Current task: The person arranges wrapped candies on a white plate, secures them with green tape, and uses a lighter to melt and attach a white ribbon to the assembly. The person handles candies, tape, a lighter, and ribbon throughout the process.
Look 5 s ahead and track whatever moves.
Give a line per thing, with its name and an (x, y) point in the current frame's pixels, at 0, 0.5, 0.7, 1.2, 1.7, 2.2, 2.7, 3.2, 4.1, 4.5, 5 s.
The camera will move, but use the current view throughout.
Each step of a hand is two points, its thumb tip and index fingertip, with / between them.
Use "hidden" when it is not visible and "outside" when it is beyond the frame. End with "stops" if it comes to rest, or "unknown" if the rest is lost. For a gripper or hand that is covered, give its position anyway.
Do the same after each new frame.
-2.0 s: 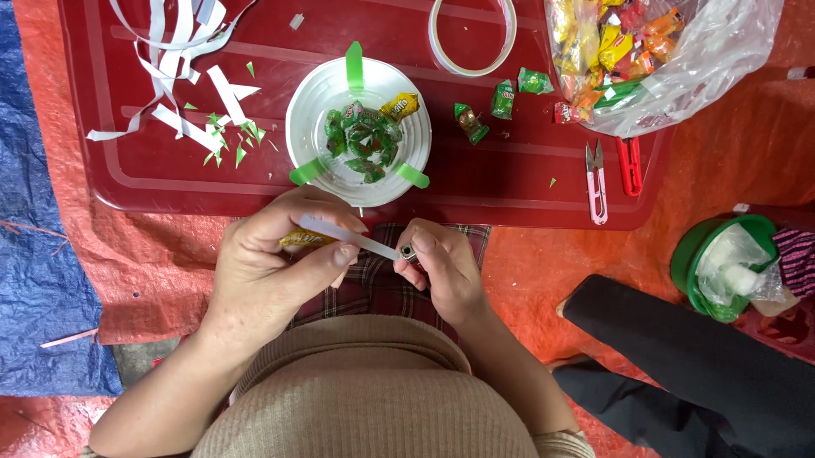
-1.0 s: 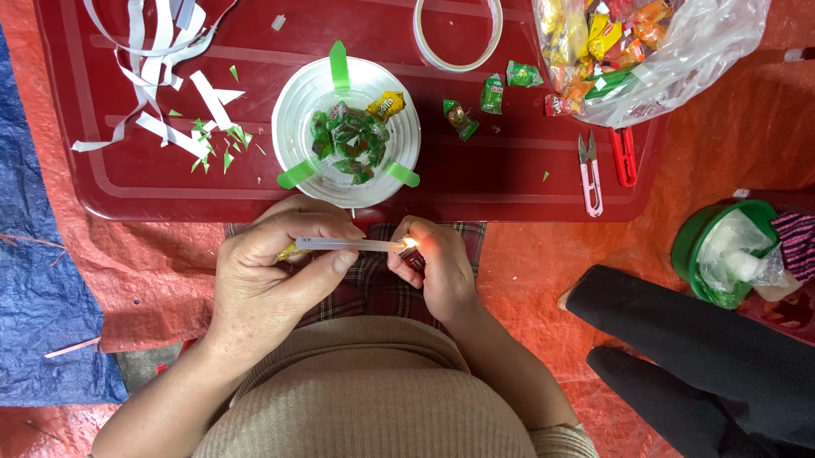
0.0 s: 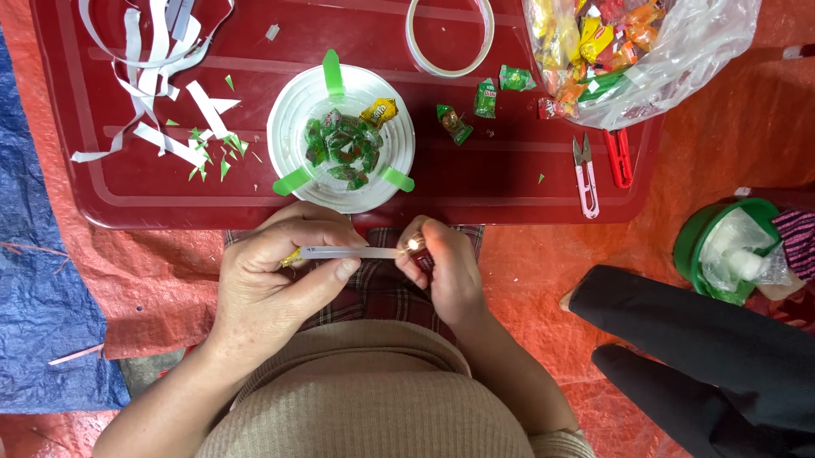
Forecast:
translucent glue stick: (352, 252) (262, 153) (259, 93) (349, 37) (398, 13) (371, 25) (352, 38) (353, 35) (357, 32) (359, 26) (362, 20)
red lighter: (420, 252) (517, 159) (505, 146) hidden hidden hidden hidden hidden hidden hidden hidden
yellow wrapped candy: (293, 257) (206, 170) (200, 105) (211, 95) (221, 87) (230, 80) hidden hidden hidden hidden hidden
white plate with green candies: (340, 137) (340, 137) (340, 137) (340, 137) (340, 137) (340, 137) (340, 137) (344, 128) (346, 121) stops
left hand: (355, 260)/(353, 245) (276, 161)/(268, 143) (264, 100)/(264, 81) (373, 39)/(369, 31) (381, 8)/outside (268, 108)/(279, 60) (326, 189)/(306, 90) (337, 193)/(319, 97) (340, 177)/(324, 91) (346, 170)/(327, 87) (354, 165)/(328, 85)
right hand: (425, 232)/(406, 262) (508, 168)/(527, 144) (495, 155)/(518, 132) (415, 85)/(433, 38) (397, 10)/outside (376, 23)/(372, 16) (353, 46)/(353, 24) (351, 44)/(352, 25) (358, 37)/(352, 23) (359, 30)/(357, 21) (363, 21)/(358, 15)

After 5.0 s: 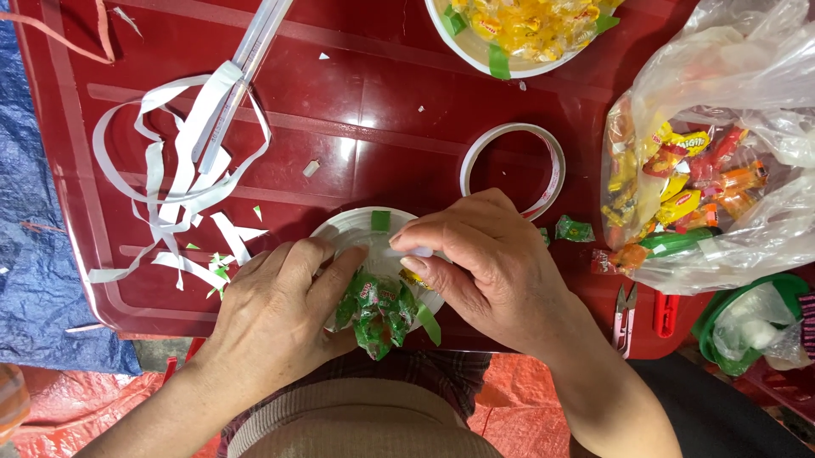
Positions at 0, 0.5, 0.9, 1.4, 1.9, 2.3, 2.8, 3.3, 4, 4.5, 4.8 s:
translucent glue stick: (406, 253) (413, 250) (421, 254) (424, 255) (415, 256) (478, 235) (528, 267) (523, 328) (532, 331) (537, 333) (535, 338)
yellow wrapped candy: hidden hidden hidden hidden hidden hidden (244, 269) (382, 265) hidden hidden hidden
left hand: (374, 325)/(358, 249) (373, 324)/(357, 249) (369, 322)/(356, 247) (363, 319)/(351, 256) (358, 318)/(352, 257) (345, 327)/(341, 246) (253, 288)/(301, 238) (382, 277)/(406, 250) (370, 268)/(395, 253) (379, 311)/(398, 257) (381, 348)/(396, 265)
right hand: (407, 256)/(402, 245) (412, 253)/(408, 242) (421, 257)/(414, 251) (422, 259)/(417, 251) (410, 260)/(403, 252) (500, 236)/(492, 218) (560, 268)/(553, 251) (552, 344)/(548, 319) (560, 342)/(559, 324) (564, 343)/(563, 326) (558, 350)/(558, 333)

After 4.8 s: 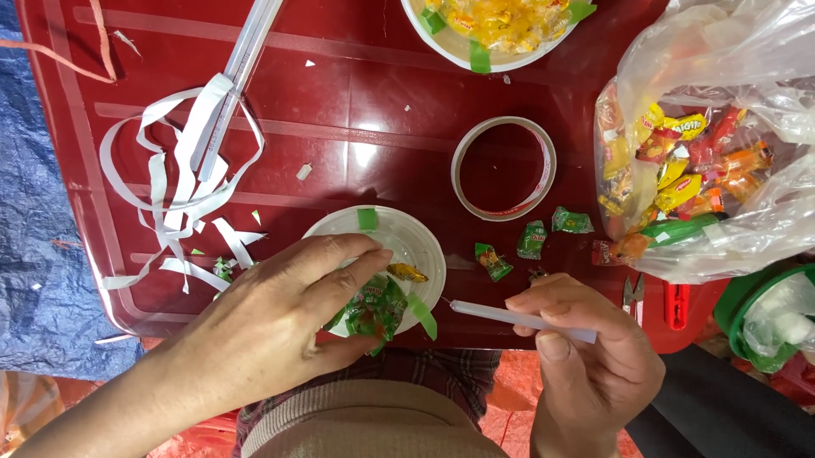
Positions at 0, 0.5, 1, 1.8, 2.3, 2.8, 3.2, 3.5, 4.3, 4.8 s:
translucent glue stick: (523, 321) (525, 323) (623, 384) (692, 374) (448, 305) hidden hidden hidden hidden hidden
left hand: (375, 338)/(384, 254) (374, 341)/(392, 265) (370, 324)/(388, 264) (367, 326)/(386, 264) (369, 324)/(387, 266) (372, 328)/(388, 266) (367, 315)/(391, 264) (365, 313)/(395, 276) (370, 297)/(391, 279) (368, 290)/(379, 273)
right hand: (546, 331)/(548, 315) (547, 337)/(549, 322) (636, 399)/(666, 389) (711, 393)/(687, 406) (451, 318)/(454, 315) (417, 295)/(420, 269) (406, 289)/(407, 279) stops

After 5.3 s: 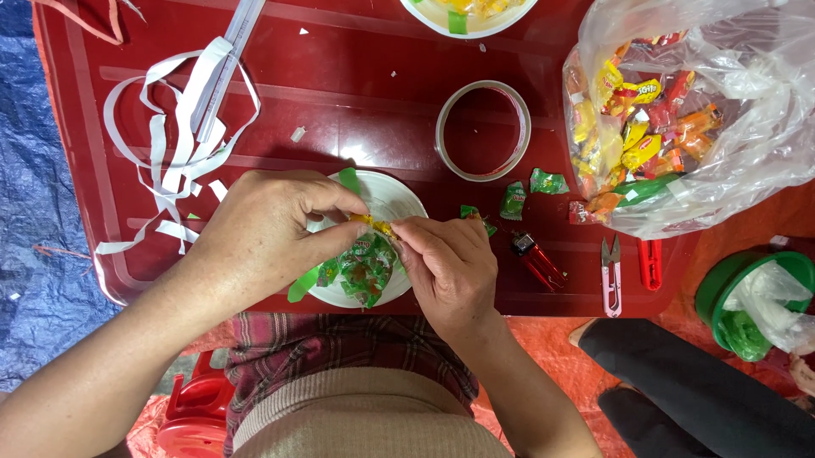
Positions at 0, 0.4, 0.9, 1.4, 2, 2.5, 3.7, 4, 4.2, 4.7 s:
yellow wrapped candy: (363, 219) (363, 220) (366, 231) (364, 232) (360, 230) (361, 232) (359, 233) (375, 241) (376, 239) (359, 239)
left hand: (362, 227)/(372, 213) (366, 229)/(374, 214) (359, 230)/(376, 219) (358, 223)/(377, 218) (347, 220)/(376, 204) (347, 230)/(372, 204) (346, 222)/(383, 206) (364, 237)/(404, 210) (366, 244)/(404, 228) (390, 284)/(407, 240)
right hand: (400, 235)/(396, 225) (400, 236)/(395, 225) (402, 237)/(394, 230) (405, 239)/(397, 226) (404, 245)/(405, 222) (400, 243)/(392, 239) (416, 243)/(402, 225) (416, 252)/(412, 223) (427, 254)/(425, 221) (528, 274)/(530, 260)

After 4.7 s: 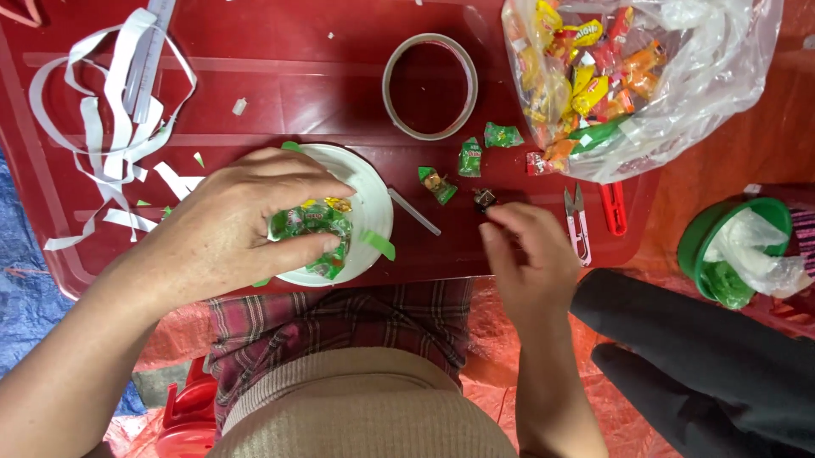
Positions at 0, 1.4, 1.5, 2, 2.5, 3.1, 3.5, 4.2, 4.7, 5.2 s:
translucent glue stick: (414, 211) (333, 180) (327, 183) (327, 195) (327, 196) (327, 198) (324, 198) (327, 192) stops
red lighter: (490, 209) (490, 209) (490, 209) (490, 209) (490, 209) (408, 157) (383, 152) (336, 141) (330, 139) (328, 138)
left hand: (340, 241)/(355, 197) (342, 236)/(359, 205) (343, 234)/(359, 209) (337, 222)/(349, 218) (339, 214)/(331, 232) (334, 213)/(339, 217) (330, 213)/(335, 218) (333, 207)/(333, 213) (331, 206)/(329, 216) (333, 206)/(326, 214)
right hand: (486, 225)/(487, 211) (346, 220)/(364, 178) (343, 219)/(361, 182) (346, 236)/(363, 201) (488, 224)/(503, 199) (391, 171)/(374, 142) (325, 126)/(384, 159) (333, 116)/(386, 156) (339, 105)/(386, 148) (338, 102)/(383, 144)

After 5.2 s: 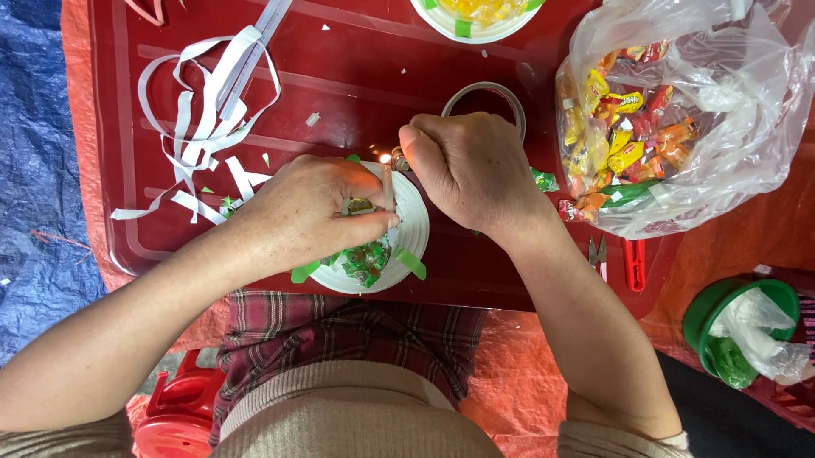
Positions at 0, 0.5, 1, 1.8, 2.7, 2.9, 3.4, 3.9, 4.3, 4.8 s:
translucent glue stick: (388, 201) (388, 201) (388, 199) (387, 202) (421, 189) (457, 205) (437, 235) (398, 225) stops
red lighter: (402, 159) (404, 156) (416, 152) (527, 251) stops
left hand: (389, 219)/(379, 226) (389, 219)/(376, 229) (389, 217)/(381, 224) (389, 215)/(368, 230) (397, 220)/(404, 211) (364, 203)/(408, 188) (353, 199)/(405, 171) (352, 203)/(398, 167) (349, 204)/(399, 169) (347, 207)/(403, 172)
right hand: (414, 129)/(445, 171) (415, 127)/(444, 169) (433, 129)/(459, 172) (495, 253)/(528, 229) (413, 224)/(424, 214) (458, 238)/(442, 220) (458, 248)/(443, 231) (413, 243)/(410, 229) stops

